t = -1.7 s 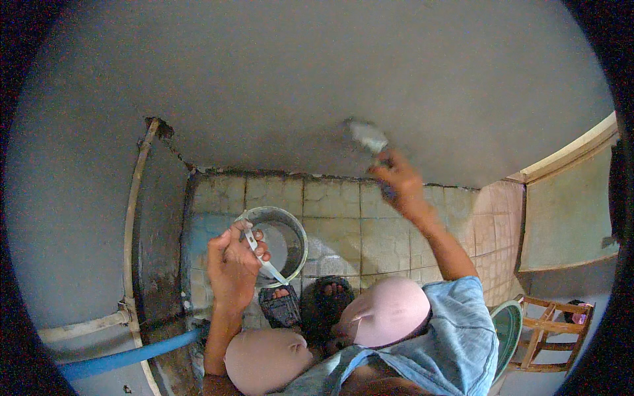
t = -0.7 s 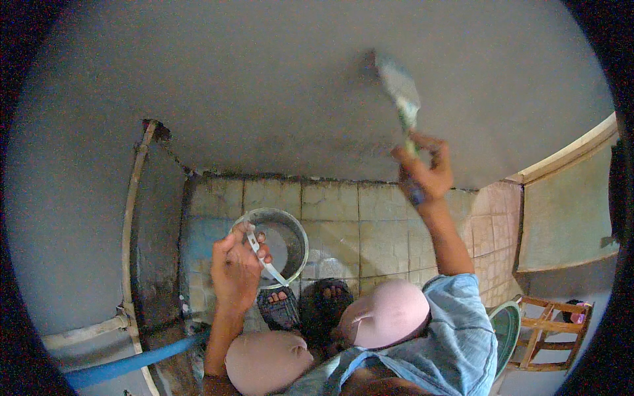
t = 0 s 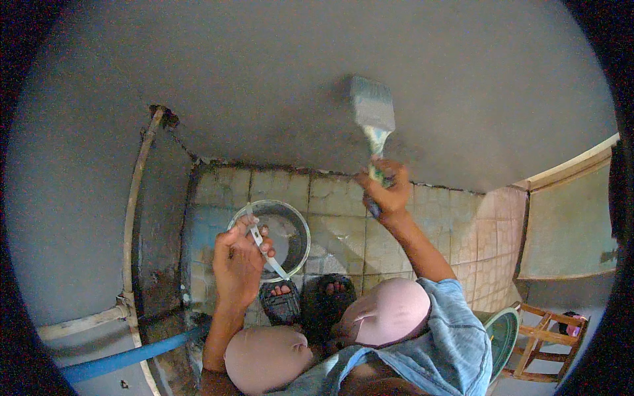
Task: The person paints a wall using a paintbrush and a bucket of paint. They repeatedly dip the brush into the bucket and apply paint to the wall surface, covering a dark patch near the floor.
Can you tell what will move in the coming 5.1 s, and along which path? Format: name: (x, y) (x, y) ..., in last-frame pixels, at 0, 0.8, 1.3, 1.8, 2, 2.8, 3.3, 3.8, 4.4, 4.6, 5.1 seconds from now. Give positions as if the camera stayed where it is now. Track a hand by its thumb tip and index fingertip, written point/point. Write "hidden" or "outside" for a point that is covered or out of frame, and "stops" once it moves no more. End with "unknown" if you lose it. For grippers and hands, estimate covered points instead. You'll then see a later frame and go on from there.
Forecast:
wide paintbrush: (375, 139) (393, 166) (420, 154) (391, 181) (429, 160) (450, 169) (408, 192) (425, 175) (420, 158) (371, 186) (374, 155)
small paint bucket with handle: (270, 242) (277, 237) (285, 239) (294, 236) (295, 238) (302, 240) (298, 241) (291, 239) (256, 250) (243, 249) (214, 257)
left hand: (229, 229)/(255, 221) (229, 226)/(255, 222) (215, 223)/(244, 216) (218, 218)/(249, 217) (217, 219)/(248, 218) (218, 222)/(252, 218) (218, 221)/(248, 219) (217, 228)/(245, 222) (233, 240)/(248, 233) (218, 243)/(241, 231) (211, 242)/(228, 231)
right hand: (366, 181)/(359, 176) (380, 194)/(388, 182) (413, 189)/(411, 177) (390, 205)/(384, 194) (422, 195)/(425, 176) (430, 203)/(440, 183) (403, 216)/(401, 205) (414, 203)/(416, 193) (413, 185)/(411, 176) (365, 207)/(367, 197) (367, 183)/(368, 169)

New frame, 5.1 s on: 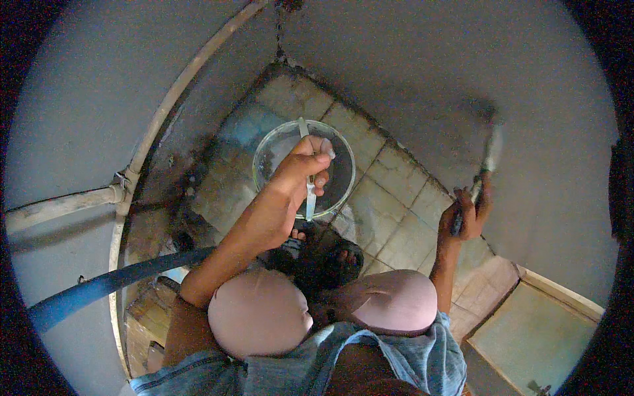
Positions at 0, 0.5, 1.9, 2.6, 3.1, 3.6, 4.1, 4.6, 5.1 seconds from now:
wide paintbrush: (483, 172) (394, 144) (376, 102) (405, 64) (376, 29) (286, 177) (154, 213) (253, 210) (257, 268)
small paint bucket with handle: (303, 170) (309, 164) (283, 157) (278, 167) (280, 162) (195, 182) (103, 247) (231, 306) (265, 371)
left hand: (318, 154)/(334, 149) (324, 149)/(328, 145) (275, 152)/(299, 140) (268, 156)/(297, 141) (269, 147)/(291, 135) (166, 164)/(199, 157) (86, 230)/(106, 222) (209, 275)/(232, 247) (232, 351)/(246, 351)
right hand: (460, 188)/(471, 179) (385, 167)/(382, 152) (360, 129)/(366, 114) (383, 104)/(375, 85) (366, 72)/(359, 37) (268, 174)/(269, 163) (158, 238)/(161, 226) (261, 227)/(232, 222) (277, 278)/(262, 275)

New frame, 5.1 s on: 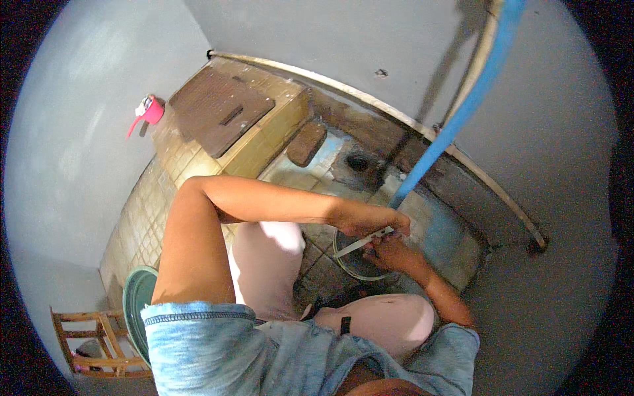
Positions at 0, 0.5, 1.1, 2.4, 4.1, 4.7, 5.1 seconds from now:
wide paintbrush: (381, 244) (355, 231) (309, 209) (315, 172) (310, 117) (309, 107) (319, 119)
small paint bucket with handle: (368, 248) (315, 246) (282, 200) (288, 165) (238, 131) (242, 127) (242, 128)
left hand: (409, 233)/(398, 240) (367, 260)/(363, 270) (286, 169)/(297, 184) (250, 125)/(272, 131) (210, 129)/(226, 132) (216, 129)/(230, 133) (216, 130)/(231, 135)
right hand: (373, 259)/(371, 246) (357, 287)/(342, 276) (307, 213)/(310, 203) (323, 188)/(315, 178) (306, 130)/(306, 124) (307, 121)/(305, 114) (314, 133)/(313, 127)

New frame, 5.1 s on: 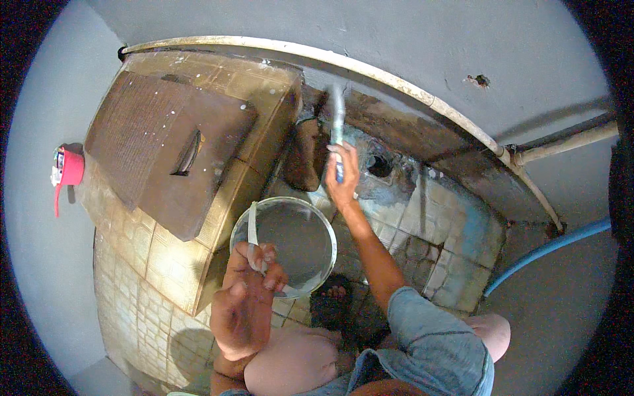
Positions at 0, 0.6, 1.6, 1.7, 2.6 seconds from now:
wide paintbrush: (338, 131) (319, 117) (310, 117) (311, 117) (313, 112)
small paint bucket with handle: (283, 247) (286, 237) (291, 237) (292, 239) (300, 231)
left hand: (234, 286)/(256, 260) (240, 277)/(261, 254) (244, 280)/(263, 254) (242, 279)/(264, 255) (249, 274)/(267, 250)
right hand: (334, 155)/(332, 146) (318, 138)/(317, 131) (315, 141)/(313, 134) (314, 140)/(312, 133) (317, 135)/(316, 128)

